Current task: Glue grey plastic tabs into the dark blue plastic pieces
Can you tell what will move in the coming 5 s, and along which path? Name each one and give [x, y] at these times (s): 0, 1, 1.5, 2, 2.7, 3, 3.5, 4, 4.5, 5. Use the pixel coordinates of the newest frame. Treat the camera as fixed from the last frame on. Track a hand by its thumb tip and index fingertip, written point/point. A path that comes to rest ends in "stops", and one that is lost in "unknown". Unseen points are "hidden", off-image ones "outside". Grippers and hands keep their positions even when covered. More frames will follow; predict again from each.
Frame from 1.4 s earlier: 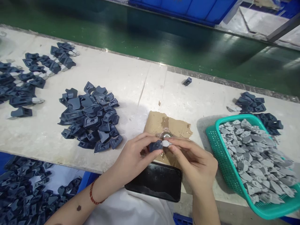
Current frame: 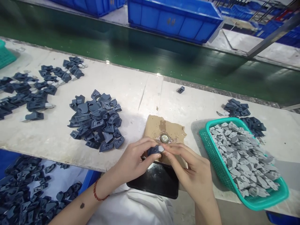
dark blue plastic piece: [153, 151] [186, 166] [204, 175] stops
grey plastic tab: [161, 149] [190, 174] [206, 188] [206, 188] hidden hidden hidden hidden hidden hidden
dark blue plastic piece: hidden [115, 120] [137, 143] [145, 143] [149, 141] [150, 142] [151, 142] [154, 146] stops
grey plastic tab: hidden hidden [233, 161] [234, 157] [172, 137] [170, 137] [168, 139] [173, 140] [163, 143] [160, 143]
left hand: [161, 155]/[164, 151] [118, 122]/[122, 116] [136, 141]/[134, 136] [147, 139]/[148, 137] [154, 144]/[156, 137] [154, 145]/[157, 141] [155, 144]/[157, 143] [158, 149]/[159, 147] [158, 150]/[159, 146] [157, 150]/[160, 148]

